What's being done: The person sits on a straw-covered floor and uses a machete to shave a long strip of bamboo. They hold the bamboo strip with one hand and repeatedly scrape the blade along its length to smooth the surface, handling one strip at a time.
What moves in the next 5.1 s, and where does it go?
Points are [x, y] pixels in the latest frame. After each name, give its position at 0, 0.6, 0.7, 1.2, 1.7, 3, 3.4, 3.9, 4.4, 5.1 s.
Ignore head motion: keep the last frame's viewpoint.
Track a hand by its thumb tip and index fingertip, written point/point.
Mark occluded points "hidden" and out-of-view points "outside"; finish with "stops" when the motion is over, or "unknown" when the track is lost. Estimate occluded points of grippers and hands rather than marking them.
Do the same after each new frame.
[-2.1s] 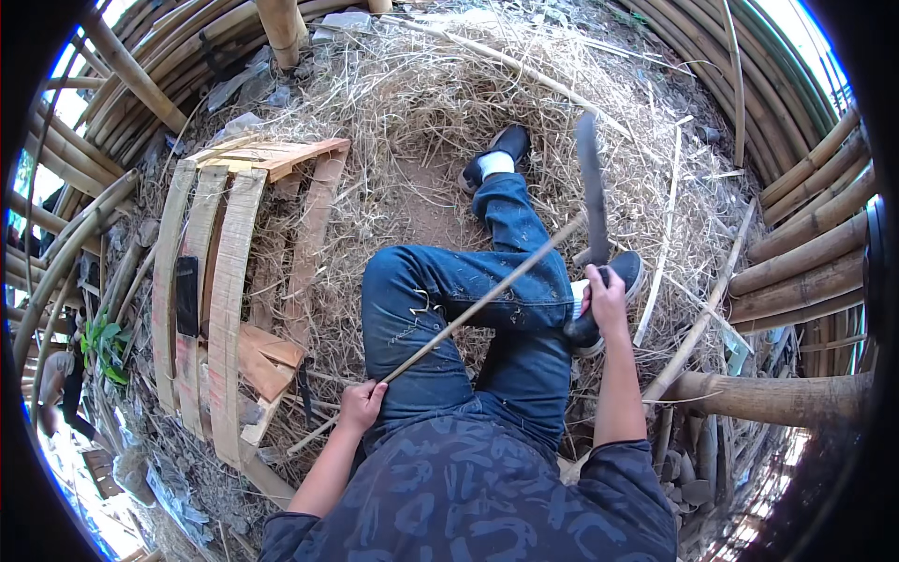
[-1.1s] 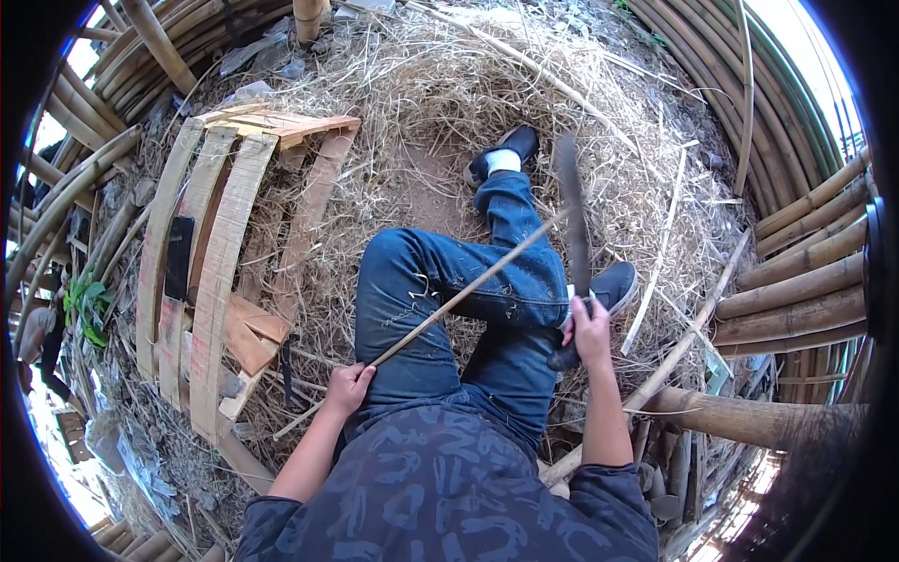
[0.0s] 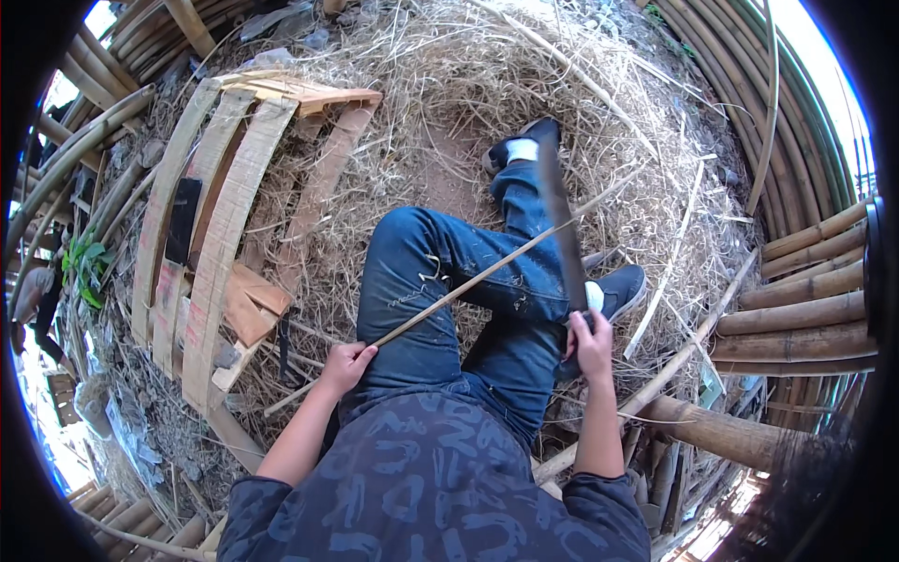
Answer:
machete with black handle: [569, 253] [536, 271] [586, 256] [518, 280] [504, 280] [674, 301] [581, 239] [623, 208] [590, 224] [611, 226]
long thin bamboo strip: [464, 288] [458, 295] [459, 293] [458, 293] [453, 295] [468, 279] [466, 285] [445, 306] stops
right hand: [573, 312]/[570, 321] [546, 326]/[546, 334] [560, 316]/[557, 324] [534, 336]/[534, 338] [508, 340]/[509, 344] [644, 323]/[626, 321] [578, 312]/[574, 320] [624, 258]/[618, 273] [598, 261]/[592, 279] [609, 268]/[602, 285]

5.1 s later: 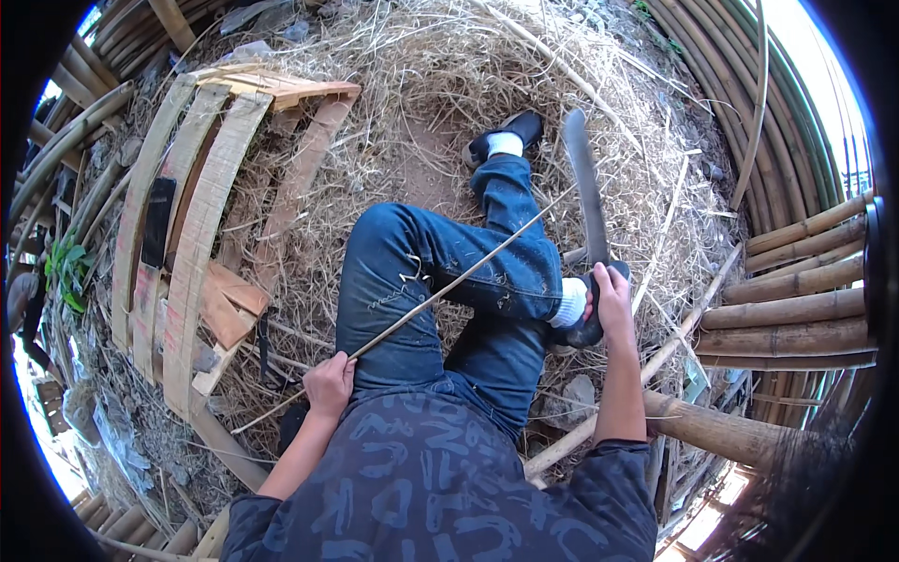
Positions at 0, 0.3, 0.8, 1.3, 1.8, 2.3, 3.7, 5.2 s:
machete with black handle: [594, 222] [588, 228] [557, 252] [546, 263] [548, 247] [497, 275] [528, 268] [470, 304]
right hand: [592, 265]/[585, 282] [589, 268]/[584, 283] [575, 291]/[567, 303] [555, 302]/[549, 314] [549, 304]/[542, 316] [522, 320]/[521, 333] [528, 321]/[525, 334] [493, 357]/[492, 362]

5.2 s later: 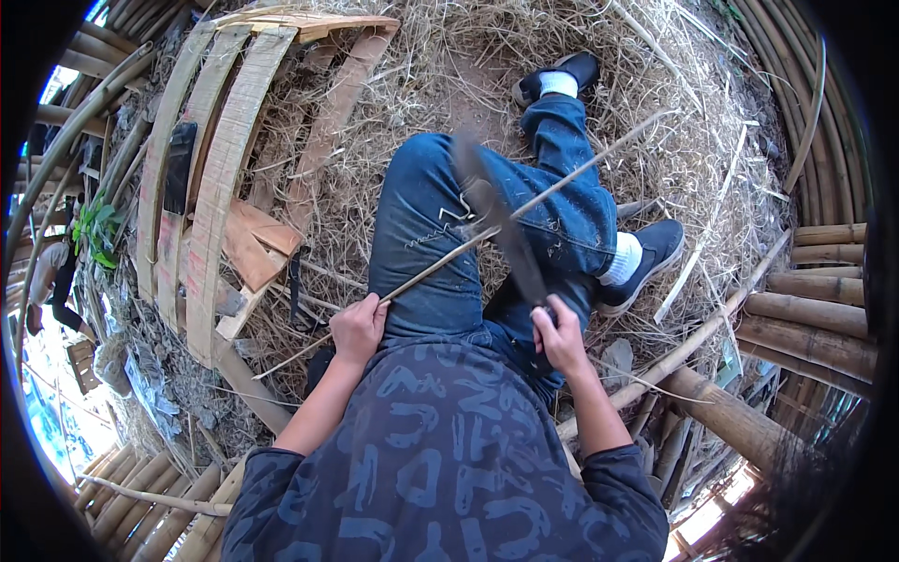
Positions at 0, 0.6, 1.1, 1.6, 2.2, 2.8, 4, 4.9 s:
machete with black handle: [515, 250] [551, 221] [605, 199] [622, 163] [638, 163] [650, 174] [588, 210] [568, 226]
right hand: [536, 310]/[534, 316] [547, 289]/[543, 297] [611, 254]/[607, 261] [614, 207]/[612, 218] [630, 233]/[630, 225] [626, 251]/[627, 244] [603, 284]/[605, 271] [570, 322]/[574, 304]

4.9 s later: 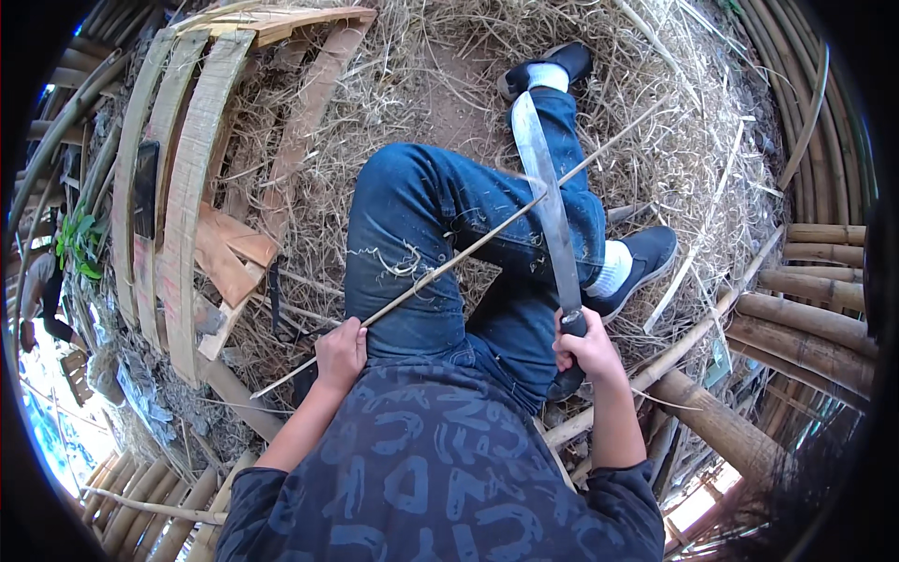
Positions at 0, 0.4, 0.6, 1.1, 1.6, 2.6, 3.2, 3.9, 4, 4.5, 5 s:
machete with black handle: [558, 239] [543, 242] [568, 243] [593, 244] [504, 276] [456, 313] [532, 247] [642, 249] [641, 253] [615, 237] [582, 196]
long thin bamboo strip: [464, 254] [465, 253] [463, 254] [462, 256] [455, 257] [454, 255] [407, 276] [381, 222] [346, 211] [421, 235] [440, 236]
left hand: [364, 327]/[356, 333] [364, 328]/[356, 333] [363, 326]/[356, 331] [363, 325]/[357, 330] [364, 324]/[358, 330] [366, 323]/[360, 327] [355, 331]/[359, 342] [317, 338]/[320, 344] [307, 338]/[313, 342] [333, 330]/[332, 340] [341, 336]/[335, 351]
right hand: [557, 340]/[562, 322] [564, 335]/[566, 317] [558, 331]/[562, 312] [556, 339]/[562, 327] [527, 375]/[525, 356] [514, 381]/[509, 355] [524, 351]/[531, 342] [552, 333]/[568, 319] [554, 331]/[570, 318] [547, 325]/[560, 317] [564, 284]/[571, 269]

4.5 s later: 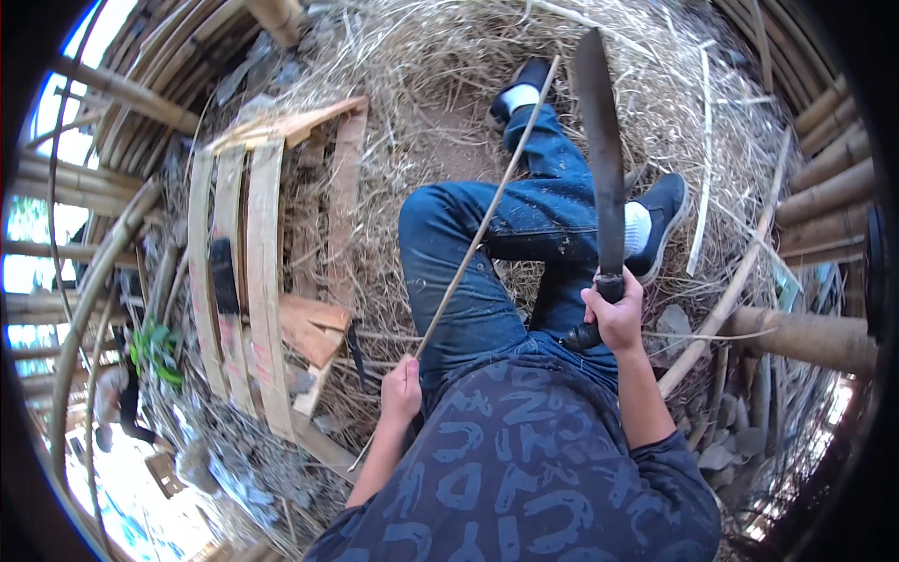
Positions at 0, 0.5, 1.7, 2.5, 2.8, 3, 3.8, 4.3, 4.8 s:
machete with black handle: [608, 194] [572, 175] [544, 164] [552, 177] [580, 157] [557, 189] [543, 213] [593, 178] [591, 194]
long thin bamboo strip: [465, 261] [483, 260] [477, 253] [487, 258] [491, 257] [492, 257] [498, 262] [506, 261] [503, 268]
left hand: [412, 360]/[414, 371] [422, 368]/[419, 383] [425, 362]/[428, 372] [427, 360]/[428, 374] [429, 358]/[429, 373] [430, 357]/[429, 373] [434, 360]/[434, 375] stops
right hand: [584, 289]/[593, 279] [588, 252]/[591, 239] [565, 224]/[567, 208] [593, 228]/[591, 209] [594, 227]/[593, 209] [599, 247]/[598, 224] [585, 276]/[585, 261] [605, 268]/[605, 249] [610, 264]/[610, 243]

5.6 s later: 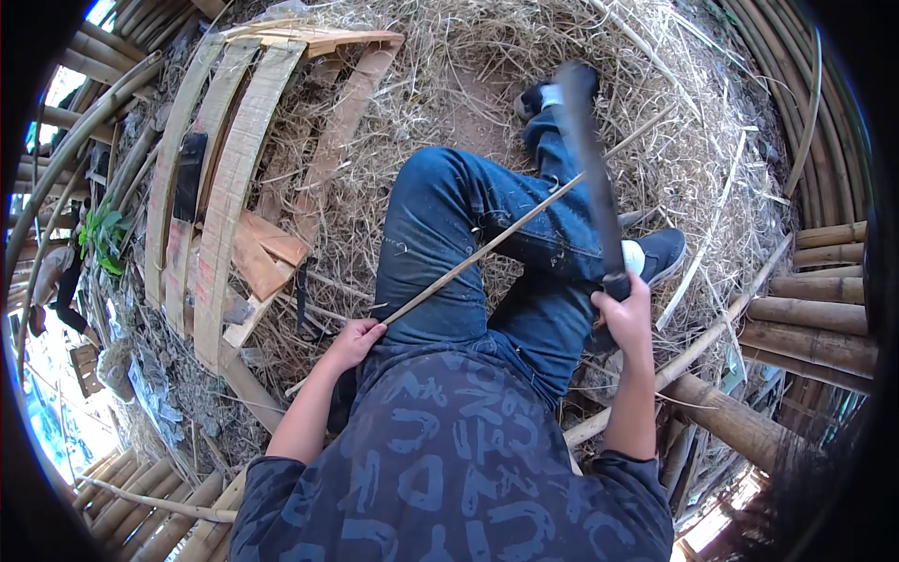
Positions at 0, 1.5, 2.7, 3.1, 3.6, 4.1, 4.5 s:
machete with black handle: [603, 208] [548, 234] [597, 232] [522, 248] [516, 251] [507, 258] [497, 267]
right hand: [595, 295]/[601, 274] [556, 310]/[562, 297] [549, 314]/[557, 303] [526, 337]/[527, 321] [545, 331]/[549, 314] [531, 340]/[536, 322] [525, 340]/[527, 322]

